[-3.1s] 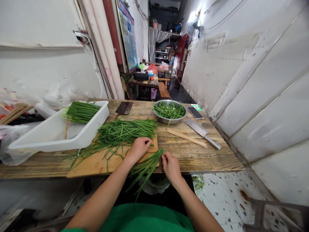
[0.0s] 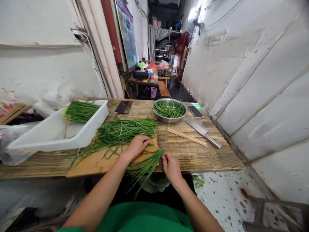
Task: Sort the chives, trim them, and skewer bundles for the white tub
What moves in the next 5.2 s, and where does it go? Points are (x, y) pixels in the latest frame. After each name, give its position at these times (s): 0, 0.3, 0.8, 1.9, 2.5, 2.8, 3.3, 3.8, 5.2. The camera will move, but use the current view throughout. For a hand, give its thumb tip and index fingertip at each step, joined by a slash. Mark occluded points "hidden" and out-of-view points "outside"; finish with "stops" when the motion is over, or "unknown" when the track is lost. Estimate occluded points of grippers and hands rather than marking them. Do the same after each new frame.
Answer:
chive bundle on a bamboo skewer: (148, 164) (148, 164) (149, 163) (150, 160) (180, 157) (224, 151) (152, 171) (137, 164) (142, 164)
left hand: (151, 141)/(152, 142) (151, 139)/(153, 140) (152, 142)/(155, 142) (147, 149)/(149, 149) (147, 150)/(148, 150) (147, 145)/(148, 144) (151, 191)/(158, 154) (116, 155)/(118, 148) (151, 143)/(153, 143)
right hand: (165, 157)/(162, 158) (165, 157)/(162, 158) (165, 156)/(162, 157) (167, 156)/(164, 155) (197, 161)/(199, 158) (245, 159)/(246, 161) (173, 163)/(173, 161) (161, 166)/(159, 158) (162, 164)/(159, 155)

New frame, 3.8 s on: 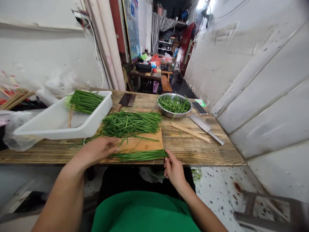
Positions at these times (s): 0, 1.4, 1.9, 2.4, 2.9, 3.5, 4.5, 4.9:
chive bundle on a bamboo skewer: (142, 155) (147, 156) stops
left hand: (123, 146)/(124, 139) (156, 136)/(158, 136) (157, 137)/(158, 137) (156, 137)/(157, 137) (156, 137)/(158, 137) (157, 137)/(158, 137) (158, 141)/(158, 141) (157, 140)/(157, 140)

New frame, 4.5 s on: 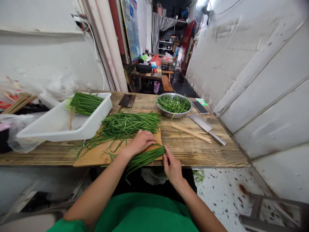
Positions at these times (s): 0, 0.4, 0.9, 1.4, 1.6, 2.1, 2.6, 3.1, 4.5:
left hand: (156, 143)/(157, 143) (156, 141)/(156, 141) (154, 137)/(154, 137) (156, 136)/(157, 136) (156, 138)/(157, 138) (156, 137)/(157, 137) (156, 138)/(158, 138) (160, 145)/(162, 147) (156, 136)/(157, 137)

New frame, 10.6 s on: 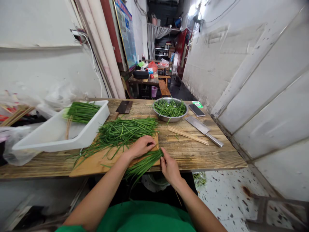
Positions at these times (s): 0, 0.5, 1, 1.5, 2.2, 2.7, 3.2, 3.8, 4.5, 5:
left hand: (156, 146)/(157, 148) (148, 143)/(150, 143) (149, 142)/(152, 141) (152, 143)/(154, 143) (152, 143)/(154, 142) (152, 143)/(154, 143) (153, 143)/(155, 143) (152, 142)/(154, 142) (153, 143)/(155, 143) (149, 143)/(151, 143)

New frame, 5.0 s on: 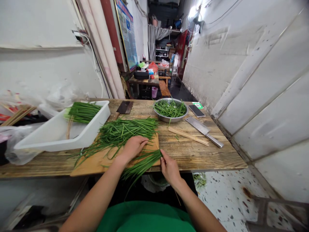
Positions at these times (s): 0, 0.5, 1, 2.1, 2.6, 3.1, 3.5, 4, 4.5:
left hand: (149, 143)/(151, 143) (151, 142)/(152, 144) (154, 142)/(155, 143) (149, 140)/(150, 141) (152, 140)/(154, 141) (154, 141)/(156, 141) (154, 142)/(156, 142) (154, 142)/(156, 143) (154, 145)/(157, 147)

